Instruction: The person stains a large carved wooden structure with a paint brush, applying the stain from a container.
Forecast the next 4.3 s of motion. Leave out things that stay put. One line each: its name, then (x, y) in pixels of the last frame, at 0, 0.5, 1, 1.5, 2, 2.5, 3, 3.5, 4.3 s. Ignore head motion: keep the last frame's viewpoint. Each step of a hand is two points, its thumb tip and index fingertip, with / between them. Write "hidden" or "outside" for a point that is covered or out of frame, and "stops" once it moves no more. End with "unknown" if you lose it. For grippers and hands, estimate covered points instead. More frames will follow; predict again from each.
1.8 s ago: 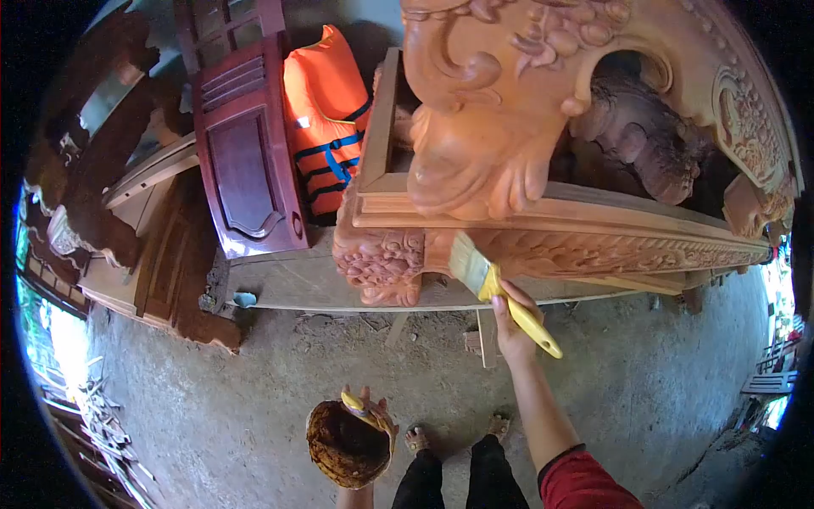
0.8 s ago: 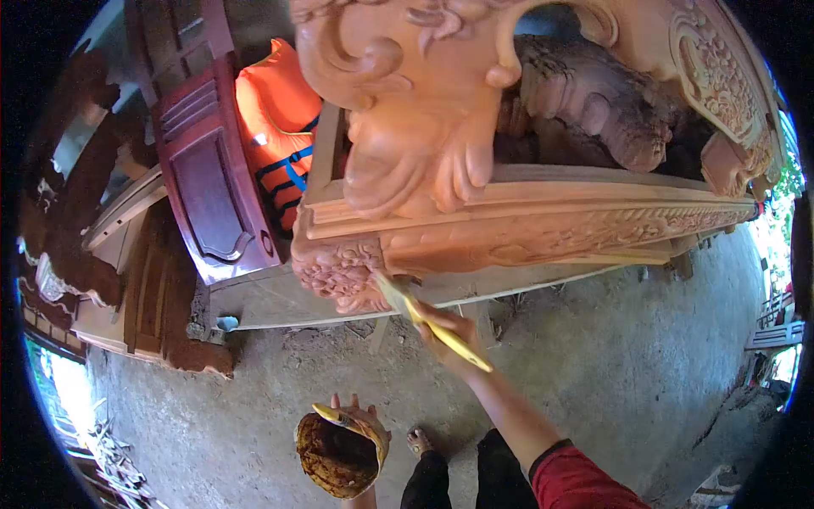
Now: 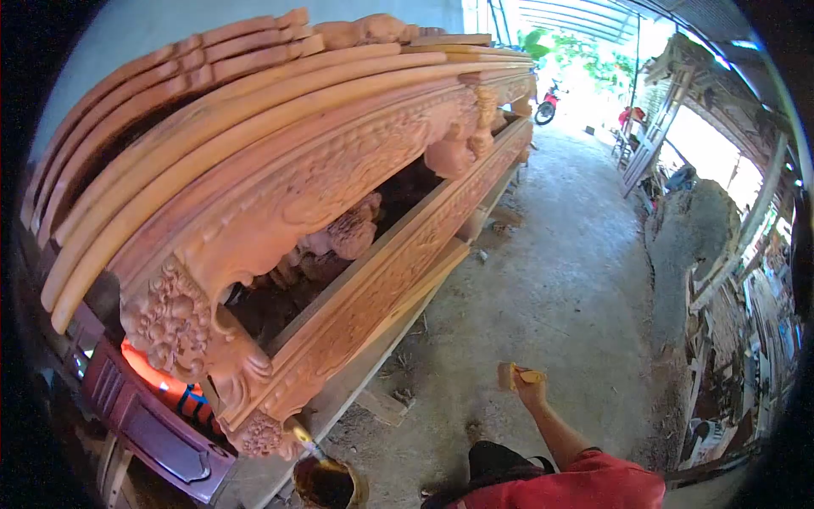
wide yellow-handled paint brush: (519, 377) (542, 324) (535, 293) (541, 221) (464, 189) (455, 192) (496, 155) (491, 131) (500, 118)
round stain container with a small brush inside: (328, 485) (396, 411) (488, 327) (453, 293) (409, 251) (432, 206) (450, 199) (442, 197) (441, 197)
left hand: (301, 496)/(307, 468) (362, 423)/(381, 396) (449, 329)/(469, 317) (423, 296)/(439, 286) (379, 251)/(394, 245) (424, 206)/(420, 201) (447, 201)/(437, 193) (438, 201)/(428, 194) (439, 203)/(428, 194)
right hand: (511, 374)/(514, 370) (546, 321)/(543, 318) (536, 287)/(531, 288) (549, 218)/(542, 219) (460, 189)/(459, 185) (455, 192)/(450, 190) (496, 153)/(494, 153) (492, 131)/(487, 130) (500, 116)/(496, 116)

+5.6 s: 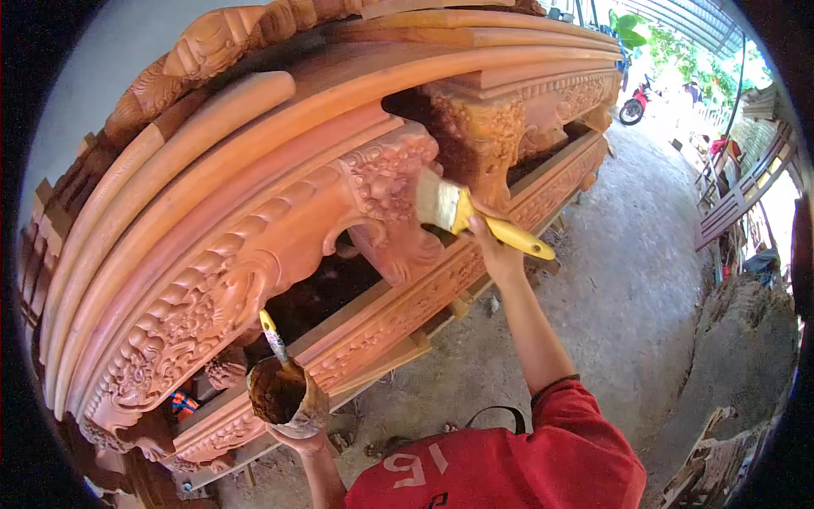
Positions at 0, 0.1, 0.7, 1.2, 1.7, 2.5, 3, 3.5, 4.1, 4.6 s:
wide yellow-handled paint brush: (473, 216) (461, 218) (451, 244) (438, 252) (449, 255) (415, 250) (435, 248) (442, 259) (436, 264) (445, 269)
right hand: (472, 221)/(467, 206) (457, 226)/(458, 209) (446, 248)/(445, 230) (433, 251)/(433, 240) (445, 253)/(445, 241) (415, 260)/(412, 242) (430, 257)/(430, 239) (435, 262)/(435, 250) (428, 271)/(429, 256) (437, 273)/(438, 262)

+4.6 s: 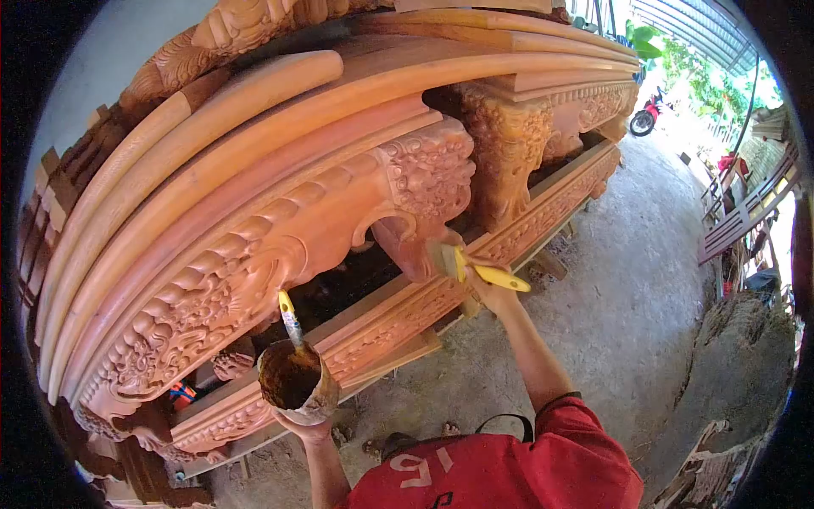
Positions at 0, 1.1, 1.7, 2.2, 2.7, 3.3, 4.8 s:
wide yellow-handled paint brush: (471, 267) (461, 291) (464, 281) (472, 288) (459, 300) (462, 286) (457, 289)
round stain container with a small brush inside: (296, 380) (301, 387) (298, 386) (295, 386) (290, 393) (298, 389) (293, 397)
right hand: (464, 270)/(463, 260) (456, 293)/(459, 283) (463, 285)/(465, 278) (472, 287)/(473, 281) (461, 296)/(459, 290) (462, 289)/(463, 280) (453, 291)/(454, 282)

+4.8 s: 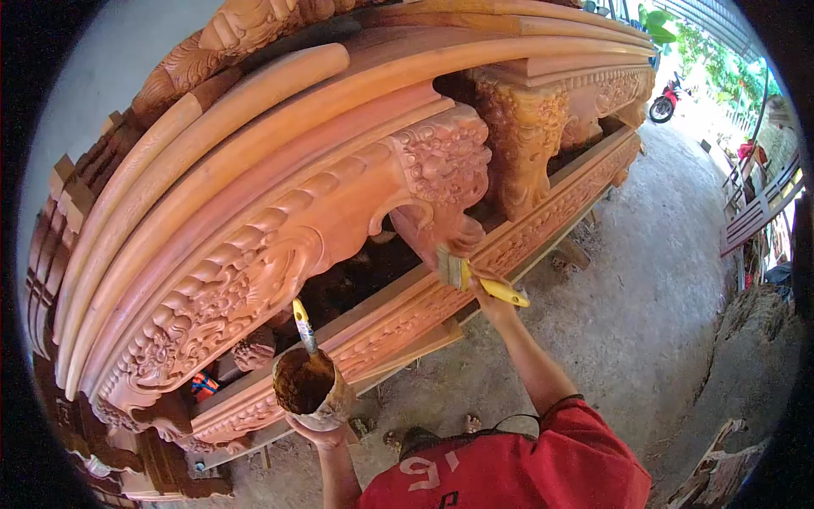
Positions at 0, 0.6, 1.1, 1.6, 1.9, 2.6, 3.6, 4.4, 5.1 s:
wide yellow-handled paint brush: (476, 277) (465, 303) (475, 301) (483, 264) (524, 241) (525, 234) (525, 250) (521, 269) (483, 270)
round stain container with a small brush inside: (312, 387) (320, 381) (319, 381) (325, 376) (325, 376) (324, 380) hidden hidden (328, 370)
left hand: (286, 413)/(297, 385) (292, 407)/(305, 377) (292, 409)/(303, 378) (295, 402)/(308, 371) (296, 400)/(310, 367) (297, 408)/(311, 376) unknown
right hand: (472, 279)/(473, 270) (462, 303)/(464, 289) (474, 296)/(473, 287) (490, 269)/(478, 257) (526, 245)/(519, 233) (527, 225)/(530, 223) (529, 247)/(526, 246) (517, 268)/(511, 257) (493, 261)/(489, 263)

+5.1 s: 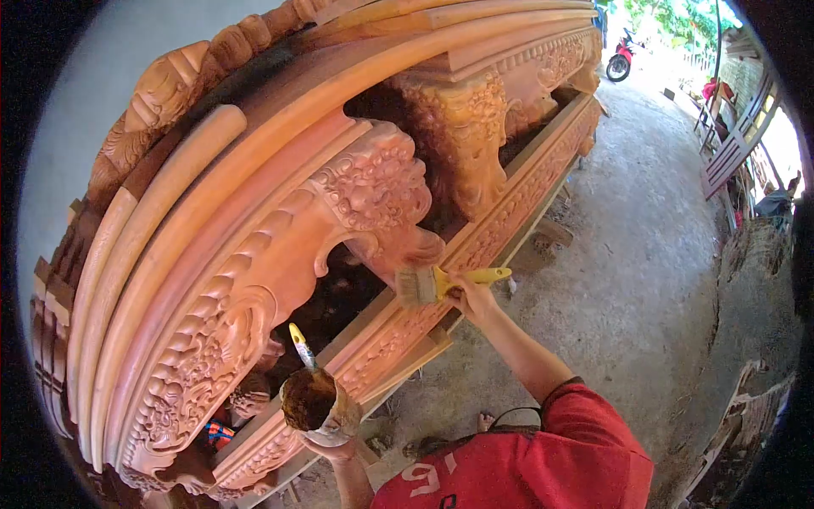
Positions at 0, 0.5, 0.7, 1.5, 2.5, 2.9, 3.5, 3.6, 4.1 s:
wide yellow-handled paint brush: (448, 281) (476, 271) (455, 287) (513, 272) (576, 204) (532, 163) (549, 101) (536, 111) (540, 77)
round stain container with a small brush inside: (318, 406) (314, 410) (319, 406) (353, 388) (473, 279) (467, 263) (468, 253) (467, 253) (463, 261)
left hand: (297, 436)/(305, 406) (295, 434)/(302, 405) (298, 434)/(306, 403) (323, 409)/(336, 384) (427, 269)/(456, 261) (419, 250)/(446, 243) (428, 256)/(451, 244) (430, 257)/(452, 245) (430, 273)/(445, 254)
right hand: (456, 271)/(453, 273) (477, 272)/(477, 271) (461, 282)/(457, 285) (521, 268)/(515, 265) (583, 203)/(573, 198) (539, 161)/(535, 159) (558, 102)/(551, 99) (547, 114)/(542, 110) (544, 80)/(540, 75)

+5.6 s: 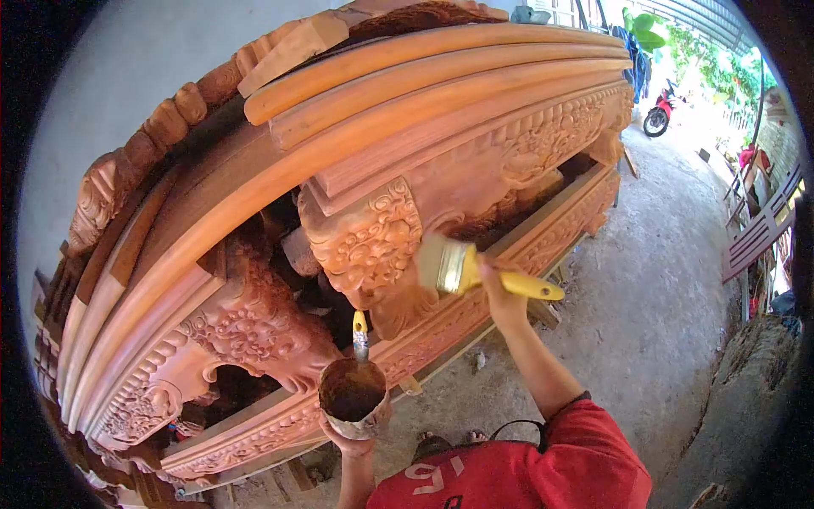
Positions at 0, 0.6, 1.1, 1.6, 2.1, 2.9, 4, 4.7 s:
wide yellow-handled paint brush: (481, 271) (495, 241) (466, 296) (457, 304) (463, 310) (469, 322) (488, 309) (425, 365)
round stain container with a small brush inside: (354, 397) (352, 395) (357, 391) (353, 395) (356, 388) (361, 387) (357, 389) (393, 388)
left hand: (320, 414)/(335, 388) (320, 411)/(334, 389) (321, 411)/(338, 384) (322, 413)/(335, 388) (323, 407)/(337, 383) (327, 405)/(344, 379) (322, 411)/(339, 387) (347, 400)/(367, 375)
right hand: (474, 271)/(472, 262) (488, 253)/(490, 239) (459, 302)/(459, 286) (452, 310)/(450, 297) (458, 312)/(455, 300) (470, 330)/(462, 316) (482, 319)/(480, 304) (418, 365)/(415, 357)

